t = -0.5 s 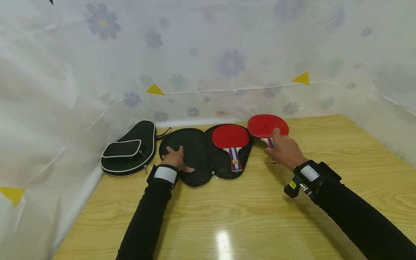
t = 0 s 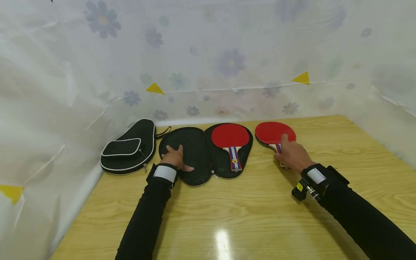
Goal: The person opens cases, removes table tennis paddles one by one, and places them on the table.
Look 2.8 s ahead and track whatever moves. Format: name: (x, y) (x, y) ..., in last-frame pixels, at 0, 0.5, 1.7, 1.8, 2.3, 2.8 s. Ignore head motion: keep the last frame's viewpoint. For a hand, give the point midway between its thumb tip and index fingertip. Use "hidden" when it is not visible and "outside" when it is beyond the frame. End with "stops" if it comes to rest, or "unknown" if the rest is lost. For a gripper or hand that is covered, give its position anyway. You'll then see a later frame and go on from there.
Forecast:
red table tennis paddle: (276, 137) (276, 139) (277, 139) (277, 139) (279, 138) (291, 136)
right hand: (281, 149) (276, 162) (279, 167) (279, 166) (282, 164) (295, 160)

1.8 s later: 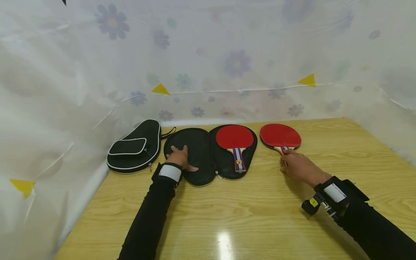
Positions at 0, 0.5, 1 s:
red table tennis paddle: (281, 141) (284, 140) (296, 137)
right hand: (283, 168) (287, 166) (300, 163)

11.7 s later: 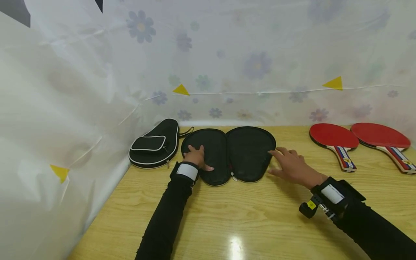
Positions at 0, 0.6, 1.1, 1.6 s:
right hand: (271, 162) (244, 170) (245, 174) unknown

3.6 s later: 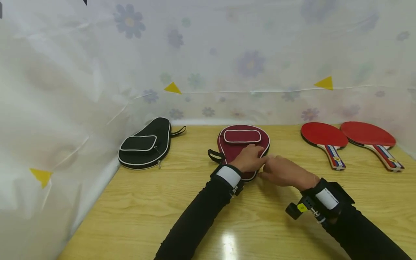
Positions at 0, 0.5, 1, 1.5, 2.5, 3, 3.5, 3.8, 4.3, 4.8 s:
maroon paddle case with black lining: (244, 149) (243, 149) (243, 149) (241, 149) (235, 150) (231, 152) stops
left hand: (268, 153) (231, 157) (229, 157) (230, 161) (234, 169) (235, 169) (237, 170) (235, 169) (212, 166) (214, 169)
right hand: (265, 177) (238, 178) (238, 177) (244, 178) (252, 173) (258, 169) unknown

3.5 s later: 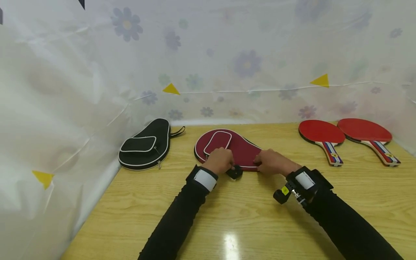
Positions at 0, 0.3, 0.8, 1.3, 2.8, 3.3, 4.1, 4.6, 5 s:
left hand: (236, 168) (233, 168) (211, 165) (214, 168) (228, 177) (230, 177) (222, 179) (208, 177) (210, 180)

